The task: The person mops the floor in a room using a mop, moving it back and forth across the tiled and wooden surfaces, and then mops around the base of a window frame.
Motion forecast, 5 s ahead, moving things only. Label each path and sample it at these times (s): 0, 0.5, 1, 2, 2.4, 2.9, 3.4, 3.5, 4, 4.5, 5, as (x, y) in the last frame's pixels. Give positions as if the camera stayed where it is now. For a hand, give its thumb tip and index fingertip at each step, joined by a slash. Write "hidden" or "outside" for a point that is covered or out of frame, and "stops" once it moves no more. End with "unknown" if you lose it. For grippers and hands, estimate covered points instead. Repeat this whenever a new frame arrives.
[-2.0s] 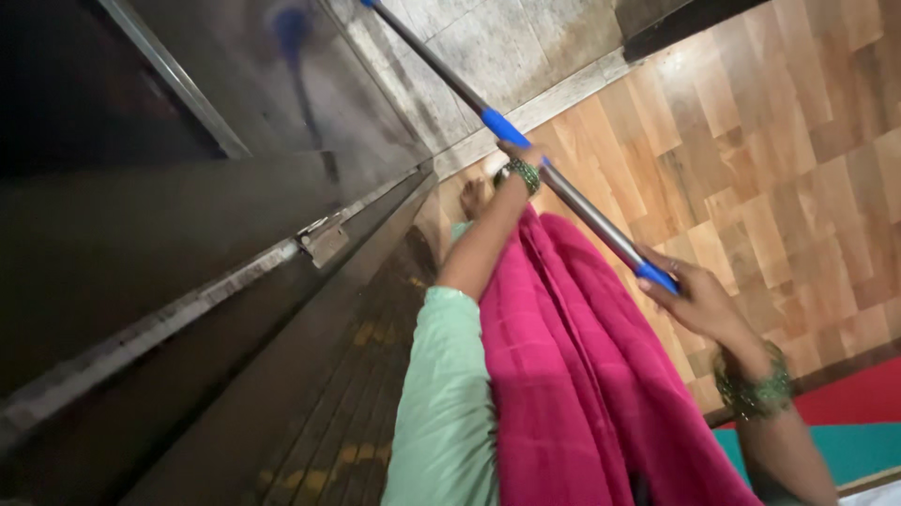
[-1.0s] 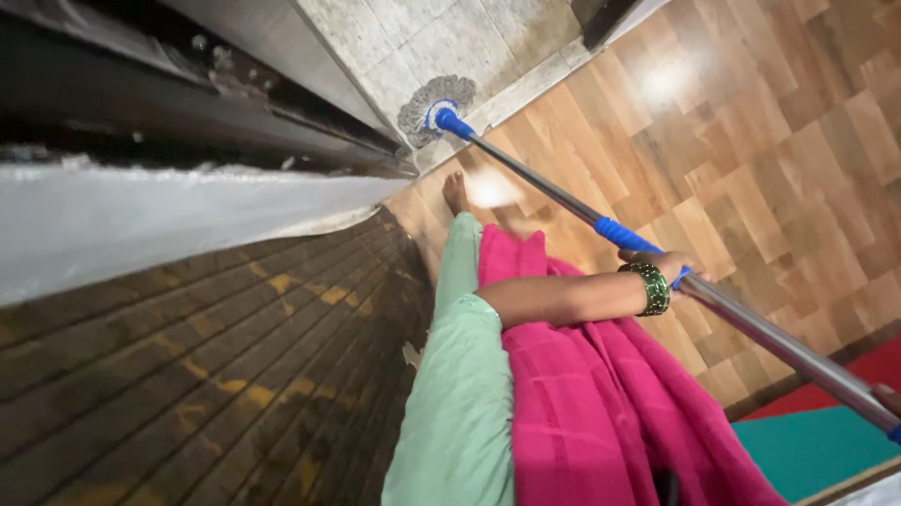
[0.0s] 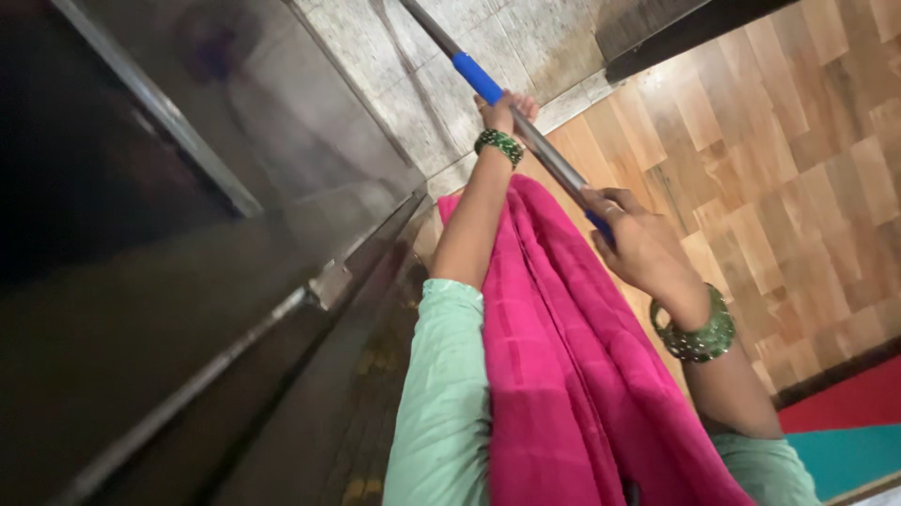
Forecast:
spin mop with steel and blue handle: (479, 79) (652, 207) (633, 165) (668, 137) (690, 200) (657, 86) (637, 76) (646, 110) (716, 228) (685, 216) (620, 94)
left hand: (514, 92)/(499, 91) (698, 219)/(644, 219) (675, 189)/(650, 184) (690, 159)/(695, 168) (719, 222)/(723, 232) (656, 106)/(665, 118) (660, 104)/(653, 106) (675, 137)/(669, 139) (765, 248)/(762, 254) (736, 236)/(731, 245) (647, 107)/(636, 106)
right hand: (597, 235)/(589, 189) (854, 397)/(847, 353) (801, 351)/(802, 303) (814, 318)/(809, 273) (875, 414)/(868, 359) (754, 260)/(773, 214) (694, 266)/(707, 231) (708, 304)/(722, 264) (886, 468)/(876, 411) (864, 451)/(863, 395) (720, 300)/(728, 242)

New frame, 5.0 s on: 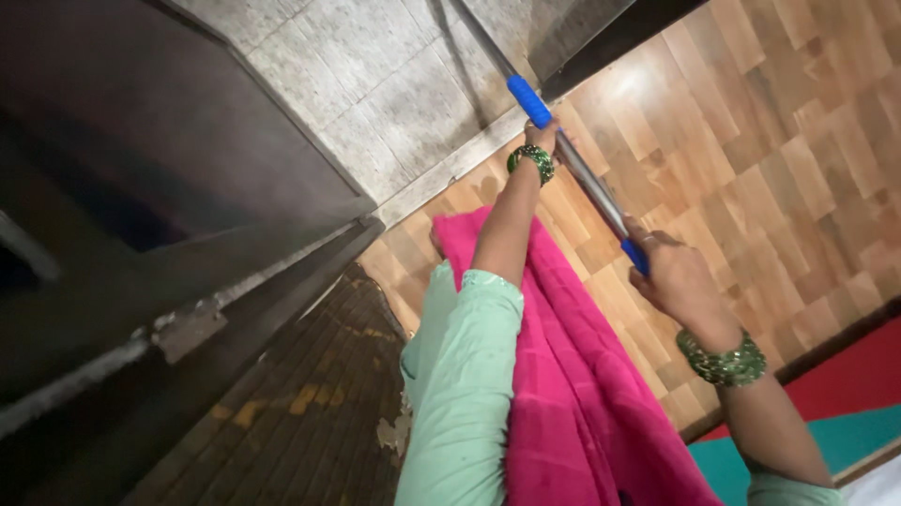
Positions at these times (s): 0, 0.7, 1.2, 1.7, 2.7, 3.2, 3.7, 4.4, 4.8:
spin mop with steel and blue handle: (529, 101) (612, 258) (564, 222) (421, 139) (528, 269) (387, 179) (484, 236) (555, 263) (454, 169)
left hand: (561, 115)/(552, 116) (659, 267)/(634, 262) (607, 234)/(573, 228) (460, 136)/(451, 142) (576, 261)/(542, 263) (431, 170)/(422, 177) (531, 228)/(526, 226) (613, 264)/(606, 267) (486, 174)/(471, 170)
right hand: (636, 274)/(634, 218) (848, 426)/(823, 360) (756, 380)/(746, 322) (572, 285)/(544, 237) (764, 425)/(737, 363) (512, 313)/(504, 270) (664, 399)/(648, 352) (777, 450)/(767, 398) (563, 315)/(563, 277)

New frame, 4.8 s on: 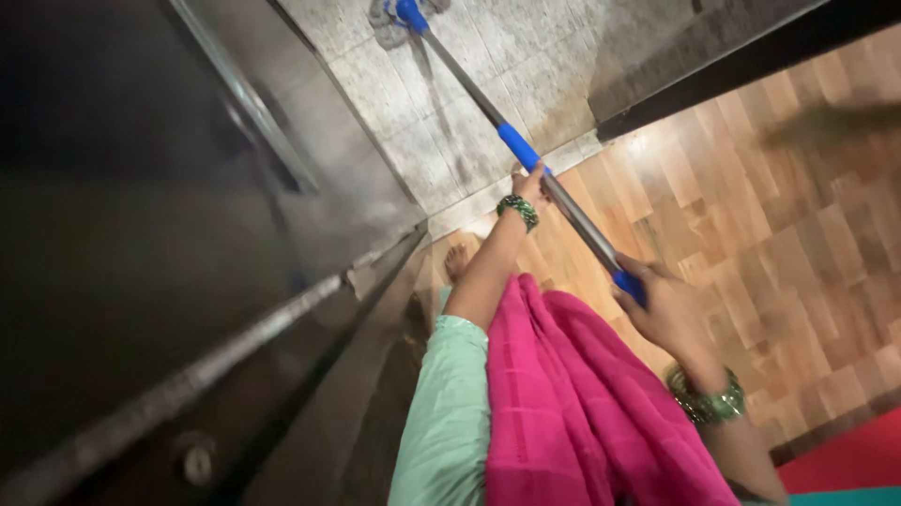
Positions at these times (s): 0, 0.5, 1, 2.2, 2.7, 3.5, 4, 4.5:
spin mop with steel and blue handle: (520, 148) (557, 162) (663, 263) (625, 111) (708, 240) (675, 198) (599, 121) (659, 274)
left hand: (545, 161)/(530, 158) (591, 178)/(589, 178) (723, 288)/(714, 290) (650, 134)/(645, 138) (756, 263)/(745, 263) (712, 215)/(702, 217) (622, 141)/(595, 136) (706, 284)/(671, 277)
right hand: (616, 291)/(620, 255) (686, 318)/(676, 279) (885, 471)/(878, 425) (722, 270)/(720, 241) (880, 464)/(881, 415) (839, 405)/(849, 347) (695, 290)/(697, 237) outside/(896, 407)

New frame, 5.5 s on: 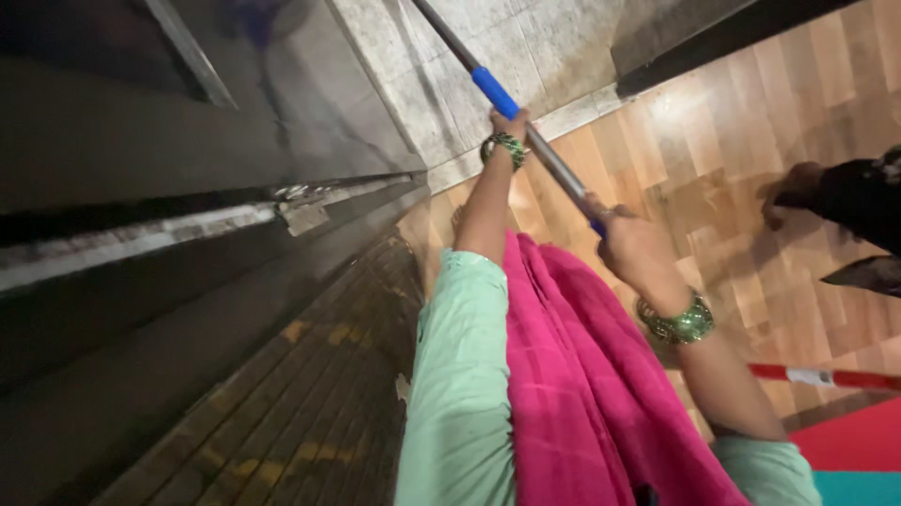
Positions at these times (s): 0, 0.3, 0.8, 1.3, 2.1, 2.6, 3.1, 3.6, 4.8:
spin mop with steel and blue handle: (494, 93) (485, 142) (605, 263) (600, 230) (498, 146) (654, 295) (607, 208) (530, 98) (668, 173)
left hand: (531, 103)/(503, 97) (520, 150)/(474, 143) (662, 261)/(652, 257) (652, 239)/(624, 232) (539, 153)/(524, 151) (708, 318)/(668, 302) (653, 235)/(630, 229) (568, 108)/(553, 106) (682, 191)/(682, 196)
right hand: (607, 240)/(590, 197) (609, 287)/(581, 244) (839, 471)/(788, 405) (811, 430)/(801, 372) (624, 323)/(617, 277) outside/(828, 464) (760, 421)/(760, 371) (620, 274)/(624, 236) (773, 363)/(792, 319)

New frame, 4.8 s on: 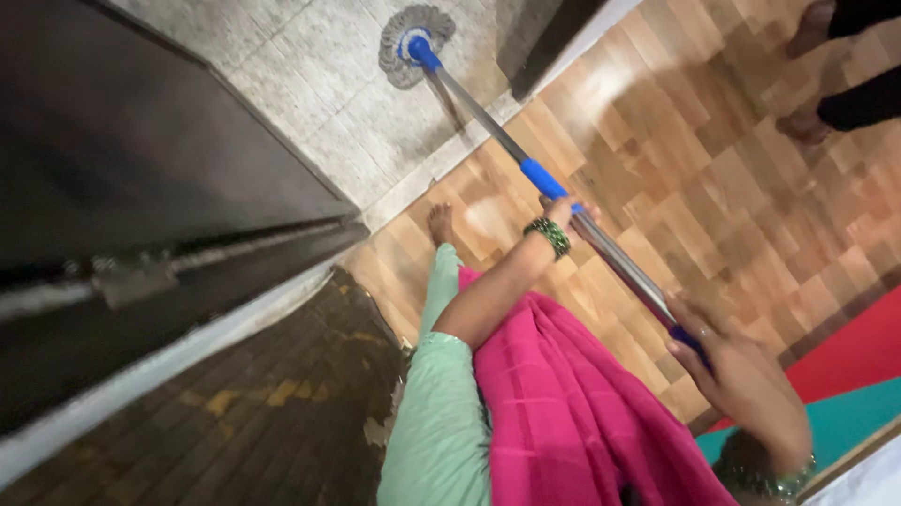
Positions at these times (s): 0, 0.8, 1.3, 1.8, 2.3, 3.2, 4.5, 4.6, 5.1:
spin mop with steel and blue handle: (545, 183) (530, 125) (580, 245) (546, 159) (490, 110) (578, 239) (451, 226) (474, 249) (476, 252)
left hand: (576, 189)/(577, 193) (564, 138)/(545, 130) (615, 263)/(580, 246) (573, 176)/(549, 167) (522, 122)/(496, 112) (627, 244)/(592, 239) (493, 222)/(468, 220) (516, 239)/(499, 239) (522, 248)/(489, 247)
right hand: (670, 343)/(674, 296) (619, 298)/(619, 247) (705, 454)/(698, 384) (637, 340)/(630, 271) (587, 275)/(575, 219) (817, 389)/(797, 336) (602, 357)/(578, 301) (645, 388)/(614, 326) (655, 391)/(635, 333)

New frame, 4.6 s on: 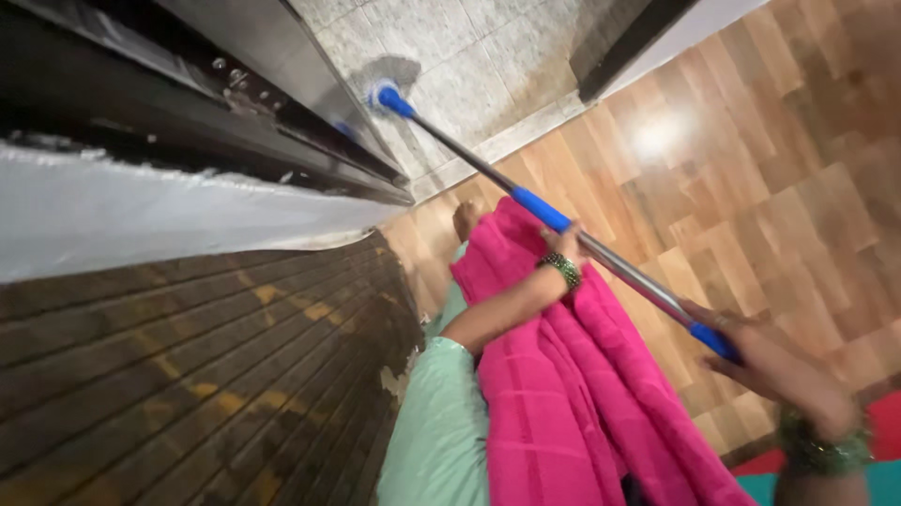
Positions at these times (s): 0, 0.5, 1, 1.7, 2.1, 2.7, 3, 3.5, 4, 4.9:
spin mop with steel and blue handle: (541, 209) (541, 214) (466, 127) (589, 269) (605, 268) (479, 127) (472, 107) (611, 214) (627, 199) (580, 109)
left hand: (578, 215)/(560, 215) (582, 226)/(547, 222) (506, 139)/(489, 141) (642, 283)/(633, 279) (660, 281)/(655, 284) (504, 135)/(498, 135) (505, 133)/(498, 129) (663, 238)/(659, 236) (671, 229)/(672, 234) (609, 146)/(595, 135)
right hand: (702, 361)/(681, 293) (711, 366)/(701, 306) (593, 263)/(586, 214) (790, 453)/(778, 402) (834, 458)/(821, 403) (574, 257)/(579, 225) (561, 238)/(563, 203) (792, 391)/(785, 347) (802, 369)/(800, 329) (669, 253)/(676, 217)

